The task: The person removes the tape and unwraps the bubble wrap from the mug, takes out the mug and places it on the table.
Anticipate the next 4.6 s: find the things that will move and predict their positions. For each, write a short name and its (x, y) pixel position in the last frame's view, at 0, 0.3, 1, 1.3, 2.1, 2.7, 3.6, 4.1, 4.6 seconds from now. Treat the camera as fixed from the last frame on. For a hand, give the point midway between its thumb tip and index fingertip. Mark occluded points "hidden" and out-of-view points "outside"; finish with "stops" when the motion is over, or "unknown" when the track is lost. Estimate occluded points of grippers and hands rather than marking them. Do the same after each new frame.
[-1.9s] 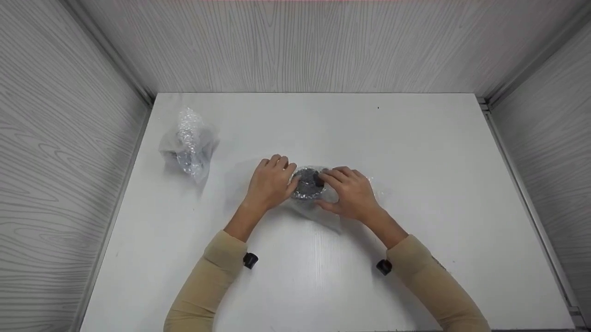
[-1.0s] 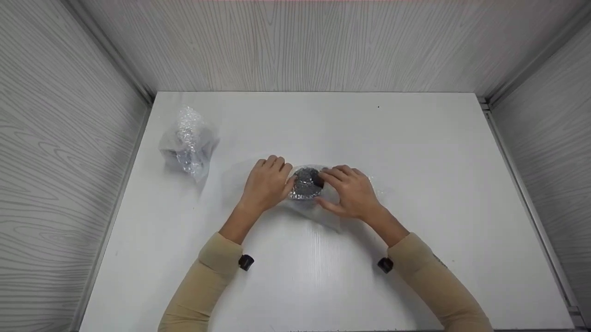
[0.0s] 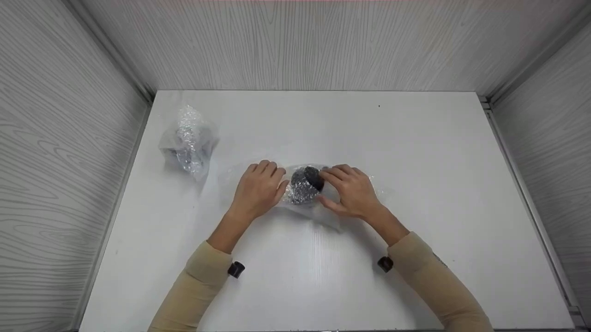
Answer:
clear bubble wrap sheet: (301, 193) (299, 194) (298, 195) (297, 197) (295, 202) (296, 204) (296, 205) stops
left hand: (281, 172) (278, 177) (273, 193) (270, 201) (268, 215) (268, 218) (271, 212) (271, 224) (271, 230)

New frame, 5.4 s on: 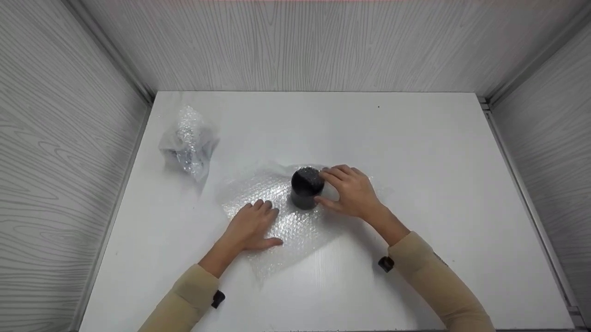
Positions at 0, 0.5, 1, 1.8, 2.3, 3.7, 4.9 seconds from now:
left hand: (275, 223) (284, 200) (292, 185) stops
right hand: (314, 181) (314, 181) (314, 181) (319, 176) (322, 172) (324, 161) (320, 148)

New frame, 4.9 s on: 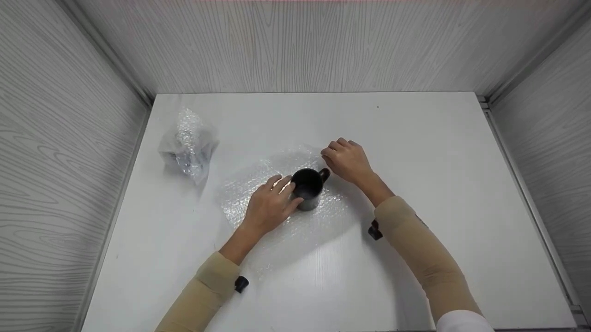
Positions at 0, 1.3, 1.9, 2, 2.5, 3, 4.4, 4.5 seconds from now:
right hand: (320, 149) (321, 139) (322, 137) (323, 136) (322, 136) (315, 153) (300, 182) (299, 182)

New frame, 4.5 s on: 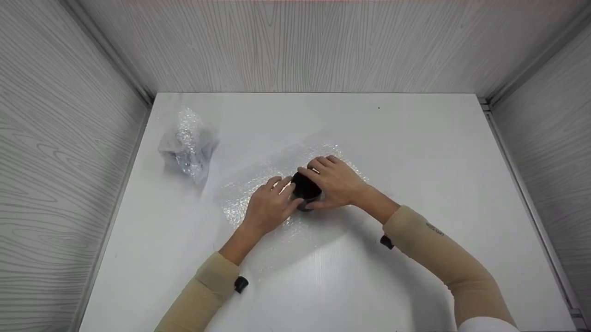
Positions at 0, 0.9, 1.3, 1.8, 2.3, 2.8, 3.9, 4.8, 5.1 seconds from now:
black mug: (307, 189) (306, 190) (306, 189) (306, 190) (306, 190) (308, 189) (328, 176) (368, 166) (387, 161)
left hand: (294, 188) (280, 198) (274, 206) stops
right hand: (299, 183) (298, 184) (298, 185) (297, 184) (297, 185) (298, 185) (322, 169) (364, 157) (384, 151)

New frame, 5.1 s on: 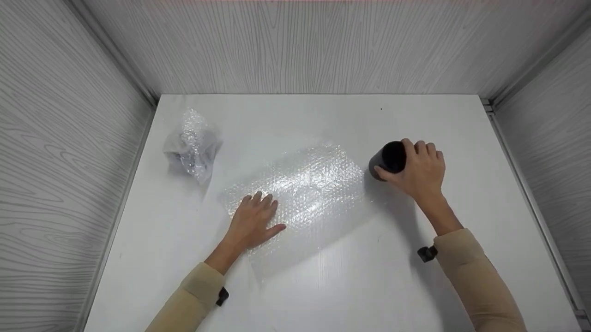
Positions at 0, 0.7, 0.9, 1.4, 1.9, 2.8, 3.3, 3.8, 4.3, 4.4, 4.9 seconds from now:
black mug: (390, 161) (427, 156) (437, 156) (458, 155) (467, 157) (474, 160) stops
right hand: (387, 151) (426, 145) (437, 144) (458, 143) (470, 145) (482, 143) (483, 142) (464, 132) (418, 146) (408, 151) (364, 179)

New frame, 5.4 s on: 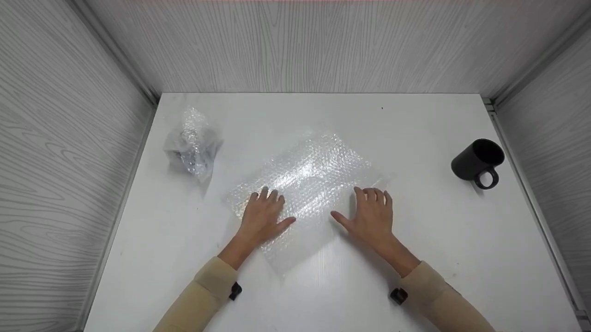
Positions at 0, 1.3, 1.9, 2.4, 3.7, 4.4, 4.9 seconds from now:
clear bubble wrap sheet: (307, 196) (308, 186) (300, 177) (291, 168) (286, 151) stops
left hand: (285, 204) (291, 195) (286, 196) (282, 194) (278, 174) (279, 172) (265, 165)
right hand: (340, 196) (326, 227) (331, 212) (329, 194) (326, 170) (320, 177) unknown

